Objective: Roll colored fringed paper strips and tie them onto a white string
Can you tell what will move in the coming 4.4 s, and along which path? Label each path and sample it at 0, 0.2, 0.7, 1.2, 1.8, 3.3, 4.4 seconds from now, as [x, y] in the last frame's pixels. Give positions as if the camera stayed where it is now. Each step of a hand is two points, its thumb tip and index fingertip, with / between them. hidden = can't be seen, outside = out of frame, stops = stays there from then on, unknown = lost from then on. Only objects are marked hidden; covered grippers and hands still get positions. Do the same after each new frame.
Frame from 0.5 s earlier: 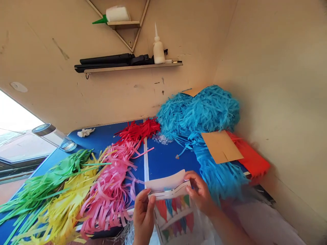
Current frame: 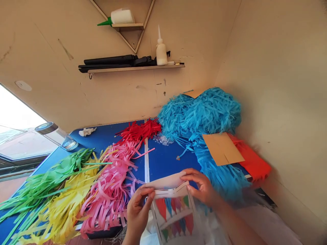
clear plastic packet with colorful printed label: [173, 212] [173, 212] [173, 213] [176, 215] [176, 221] [181, 223] [192, 222]
left hand: [152, 193]/[152, 190] [154, 193]/[156, 187] [154, 194]/[156, 192] [156, 197]/[157, 197] [160, 201]/[161, 198] [173, 198]/[169, 193] [194, 199]/[195, 191]
right hand: [189, 186]/[181, 180] [188, 188]/[179, 184] [186, 187]/[175, 185] [181, 187]/[177, 182] [178, 193]/[176, 191] unknown

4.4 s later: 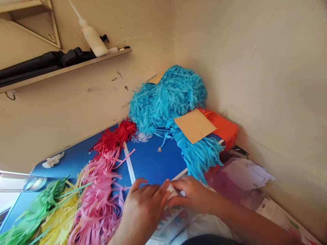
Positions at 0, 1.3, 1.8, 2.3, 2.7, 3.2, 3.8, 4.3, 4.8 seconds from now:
clear plastic packet with colorful printed label: [171, 212] hidden hidden [183, 218] [170, 211] [170, 211] [172, 213] [171, 211] [169, 212]
tan cardboard sheet: [195, 126] [191, 126] [196, 121] [176, 185] [176, 185] [174, 184] [175, 185] [174, 181] [167, 163]
right hand: [165, 206]/[174, 199] [207, 122]/[210, 123] [211, 112]/[211, 108] [185, 177]/[182, 172] [172, 184]/[171, 183] [173, 180]/[169, 181] [171, 179]/[168, 184] [183, 182]/[182, 183] [162, 142]/[165, 119]

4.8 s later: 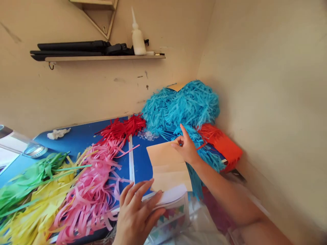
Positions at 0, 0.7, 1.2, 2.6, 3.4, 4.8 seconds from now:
clear plastic packet with colorful printed label: [170, 211] [167, 212] [151, 224] [157, 217] [156, 219] [157, 224]
tan cardboard sheet: [169, 167] [169, 158] stops
left hand: [159, 205]/[161, 193] [154, 208]/[161, 199] outside/[132, 228] [143, 239]/[151, 221] [135, 244]/[152, 225] unknown
right hand: [173, 144]/[181, 124] [170, 205]/[172, 163] unknown

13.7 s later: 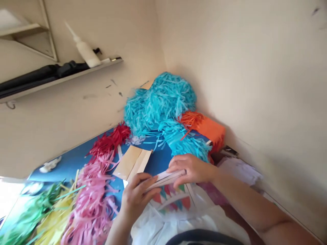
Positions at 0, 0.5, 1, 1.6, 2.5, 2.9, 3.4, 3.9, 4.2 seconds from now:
clear plastic packet with colorful printed label: [173, 193] [165, 194] [168, 194] [163, 197] [163, 193] [160, 195] [161, 196] [159, 198] [163, 196]
left hand: [158, 187]/[158, 178] [154, 188]/[154, 183] [157, 195]/[158, 185] [155, 201]/[152, 193] [152, 202]/[155, 193] [146, 200]/[149, 193] [151, 205]/[147, 188] [149, 205]/[146, 198] [150, 202]/[153, 197]
right hand: [174, 190]/[166, 173] [162, 180]/[163, 179] [166, 187]/[167, 184] [164, 193]/[162, 188] [161, 196]/[163, 180] [165, 194]/[163, 185] [175, 186]/[166, 180] [170, 189]/[170, 185] [169, 192]/[169, 186]

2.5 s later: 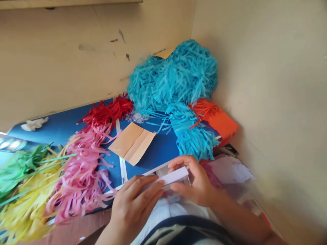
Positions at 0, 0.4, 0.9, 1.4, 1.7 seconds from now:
clear plastic packet with colorful printed label: [173, 182] [167, 184] [170, 186] [167, 187] [171, 186]
left hand: [158, 189]/[163, 182] [149, 185]/[155, 179] [156, 192]/[155, 174] [154, 193]/[151, 184] [155, 189]/[161, 186]
right hand: [172, 187]/[173, 168] [176, 184]/[170, 173] [188, 179]/[176, 169] [182, 180]/[179, 174] [181, 183]/[177, 175]

